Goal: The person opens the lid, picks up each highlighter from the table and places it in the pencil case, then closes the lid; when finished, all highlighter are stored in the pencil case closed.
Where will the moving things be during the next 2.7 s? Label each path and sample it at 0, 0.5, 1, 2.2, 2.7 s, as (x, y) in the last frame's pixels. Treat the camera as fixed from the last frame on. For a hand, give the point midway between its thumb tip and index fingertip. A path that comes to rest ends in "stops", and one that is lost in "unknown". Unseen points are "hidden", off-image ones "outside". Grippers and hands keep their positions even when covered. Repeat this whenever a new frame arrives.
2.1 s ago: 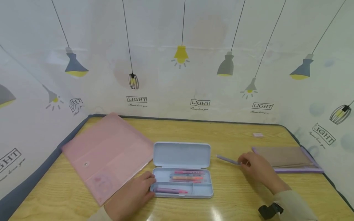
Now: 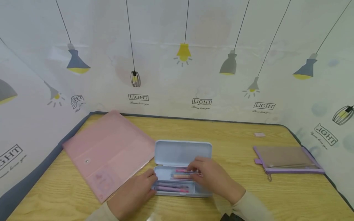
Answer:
light blue pencil case: (184, 169) (184, 169) (184, 169) (183, 179) (182, 179)
left hand: (158, 182) (158, 183) (157, 183) (164, 179) (162, 186)
right hand: (189, 170) (204, 143) (204, 143) (203, 179) (201, 182)

